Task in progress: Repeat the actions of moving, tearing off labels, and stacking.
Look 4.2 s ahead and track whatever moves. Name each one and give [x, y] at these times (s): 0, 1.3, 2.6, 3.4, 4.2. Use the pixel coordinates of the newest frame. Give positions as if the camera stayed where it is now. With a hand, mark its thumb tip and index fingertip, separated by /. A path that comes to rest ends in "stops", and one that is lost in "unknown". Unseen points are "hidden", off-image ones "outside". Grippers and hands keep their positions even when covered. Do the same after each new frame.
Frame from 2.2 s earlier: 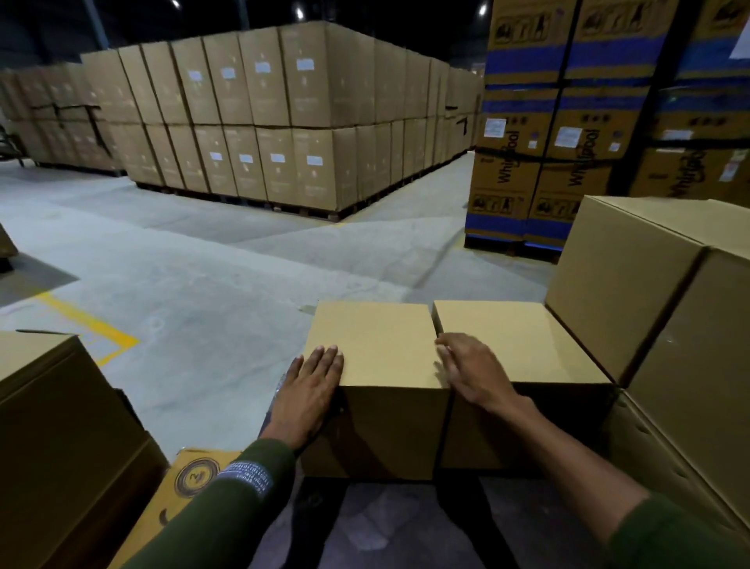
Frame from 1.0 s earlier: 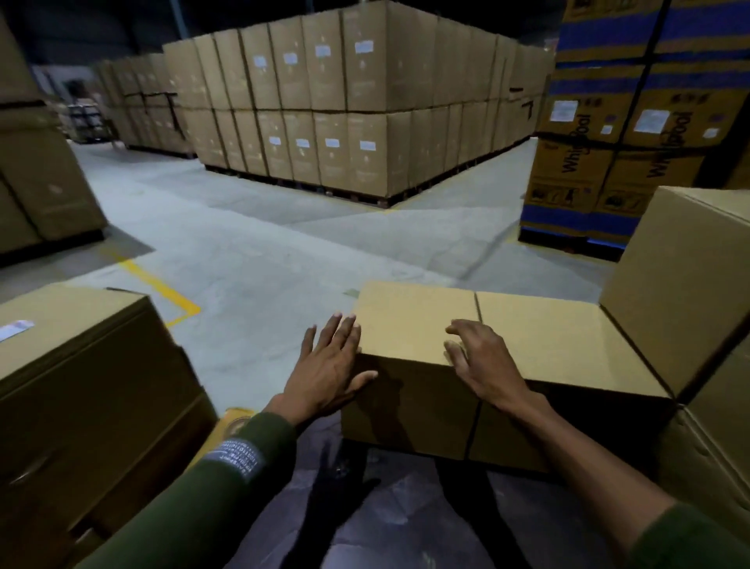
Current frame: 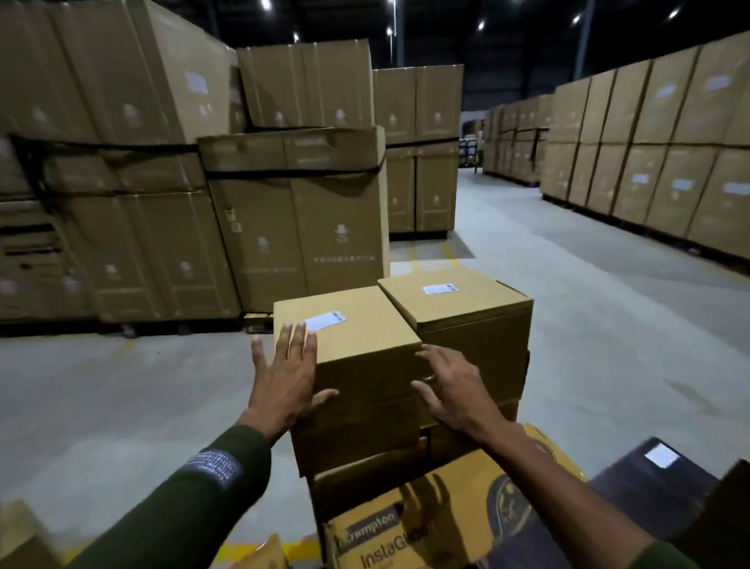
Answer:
brown cardboard box: [352, 373] [266, 454] outside outside outside
white shipping label: [323, 320] [323, 320] [323, 320] outside outside
left hand: [338, 386]/[309, 330] [254, 487]/[236, 413] outside outside outside
right hand: [414, 382]/[417, 350] [368, 449]/[355, 392] outside outside outside

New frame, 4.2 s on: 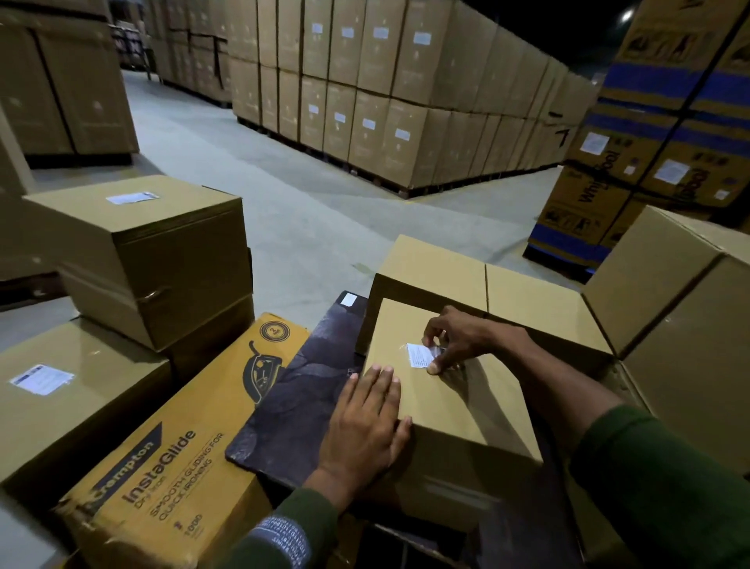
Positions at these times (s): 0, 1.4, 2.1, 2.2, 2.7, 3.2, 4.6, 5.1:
brown cardboard box: [448, 408] [445, 405] [439, 410] [437, 411] [438, 410] [437, 408] [400, 405] [400, 405]
white shipping label: [425, 355] [460, 335] [460, 355] [462, 342] [458, 350] [442, 358] [365, 354] [24, 541]
left hand: [405, 414]/[392, 381] [402, 415]/[392, 383] [392, 416]/[388, 385] [391, 416]/[388, 385] [390, 416]/[388, 385] [391, 414]/[388, 386] [323, 482]/[293, 436] outside
right hand: [430, 372]/[426, 345] [460, 335]/[448, 342] [463, 351]/[452, 363] [463, 340]/[454, 354] [460, 346]/[451, 360] [446, 352]/[440, 367] [395, 379]/[391, 390] outside

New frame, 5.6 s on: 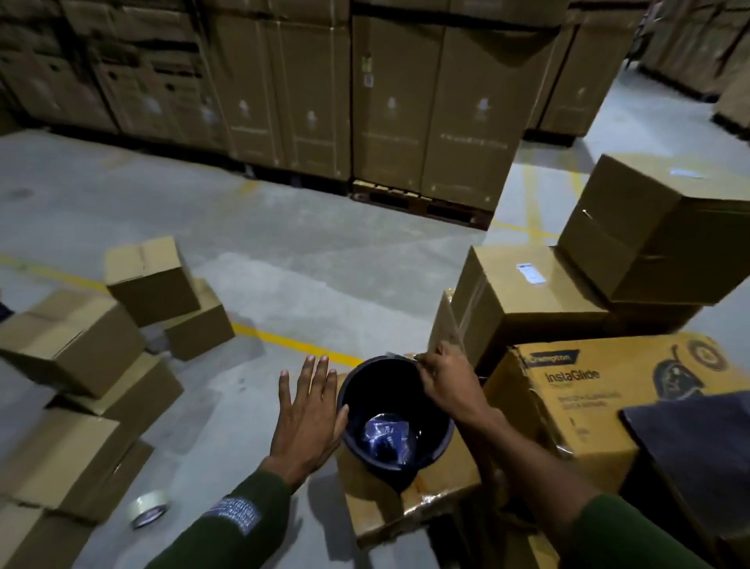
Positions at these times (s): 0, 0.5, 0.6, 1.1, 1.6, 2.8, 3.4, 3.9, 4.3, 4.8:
left hand: [343, 406]/[328, 381] [412, 422]/[398, 386] [454, 422]/[441, 381] outside outside outside unknown
right hand: [421, 364]/[418, 360] [489, 407]/[480, 400] [528, 406]/[522, 394] outside outside unknown

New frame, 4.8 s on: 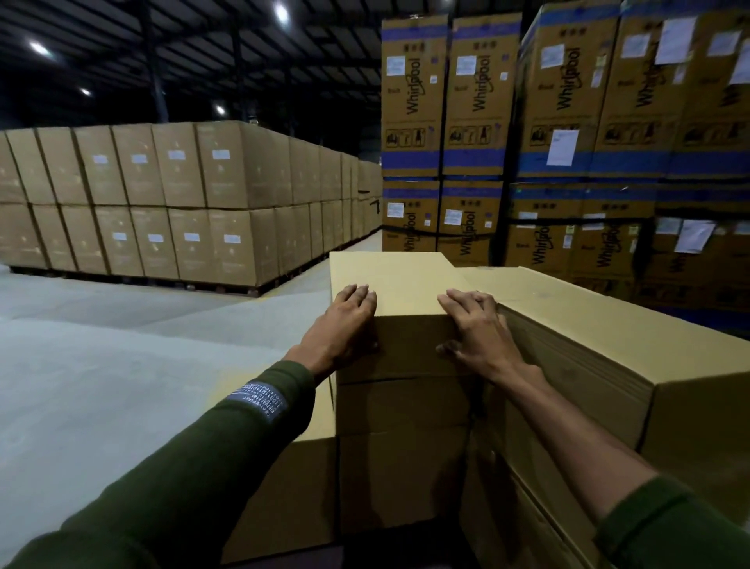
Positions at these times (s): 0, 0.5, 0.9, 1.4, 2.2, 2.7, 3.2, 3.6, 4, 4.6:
brown cardboard box: [398, 334] [400, 337] [400, 335] [391, 371] stops
left hand: [376, 340]/[372, 284] [377, 331]/[365, 283] [378, 330]/[369, 280] [367, 316]/[346, 282] outside outside outside outside outside outside
right hand: [441, 346]/[444, 291] [430, 332]/[436, 287] [427, 328]/[435, 285] [398, 311]/[407, 290] [20, 548]/[14, 512] outside outside outside outside outside

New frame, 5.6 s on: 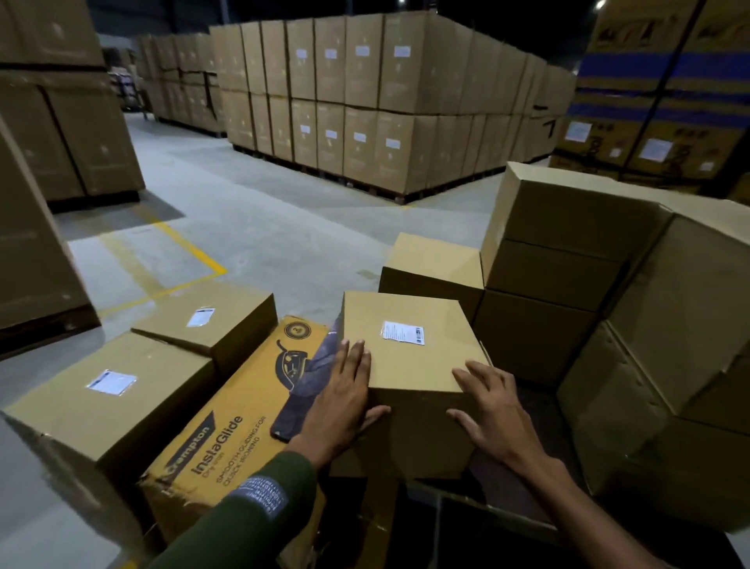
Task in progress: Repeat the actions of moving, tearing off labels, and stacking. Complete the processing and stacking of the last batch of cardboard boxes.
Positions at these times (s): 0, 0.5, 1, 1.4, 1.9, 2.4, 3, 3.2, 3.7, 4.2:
brown cardboard box: [410, 378] [418, 378] [425, 383] [424, 383] [426, 381] [426, 382] [420, 383] [421, 383] [406, 386] [397, 384]
white shipping label: [403, 333] [403, 333] [398, 333] [395, 332] [393, 328] [408, 305] [412, 333] [423, 323] [428, 334] [415, 331]
left hand: [389, 400]/[366, 343] [368, 381]/[358, 357] stops
right hand: [450, 414]/[458, 372] [424, 334]/[426, 326] [399, 343]/[400, 324] [400, 342]/[403, 327] [401, 345]/[400, 317] [411, 309]/[413, 320] [414, 327]/[424, 343] [424, 318]/[432, 334] [429, 330]/[438, 345] [417, 326]/[429, 339]

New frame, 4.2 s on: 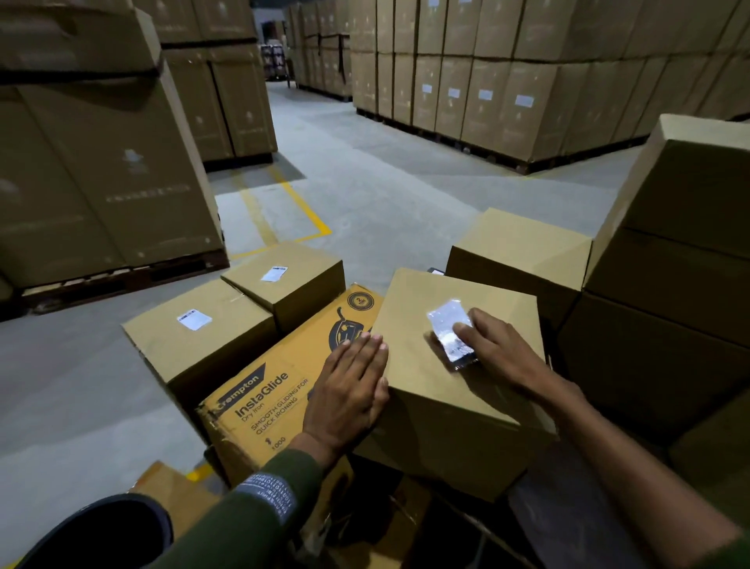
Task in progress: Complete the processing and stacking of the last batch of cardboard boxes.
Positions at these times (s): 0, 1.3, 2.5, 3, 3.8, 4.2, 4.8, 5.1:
brown cardboard box: [457, 378] [475, 357] [475, 357] [475, 357] [459, 366] [462, 364] [530, 198] [549, 184]
white shipping label: [454, 331] [235, 334] hidden hidden hidden hidden hidden hidden
left hand: [382, 374]/[381, 344] [164, 431]/[153, 398] outside [290, 431]/[280, 370] [402, 414]/[405, 336] [374, 405]/[391, 336] [400, 211]/[414, 130] [450, 180]/[466, 105]
right hand: [457, 325]/[470, 344] [259, 336]/[252, 354] [98, 521]/[100, 517] [342, 365]/[335, 350] [470, 436]/[496, 367] [464, 440]/[479, 368] [501, 253]/[537, 169] [541, 214]/[576, 134]

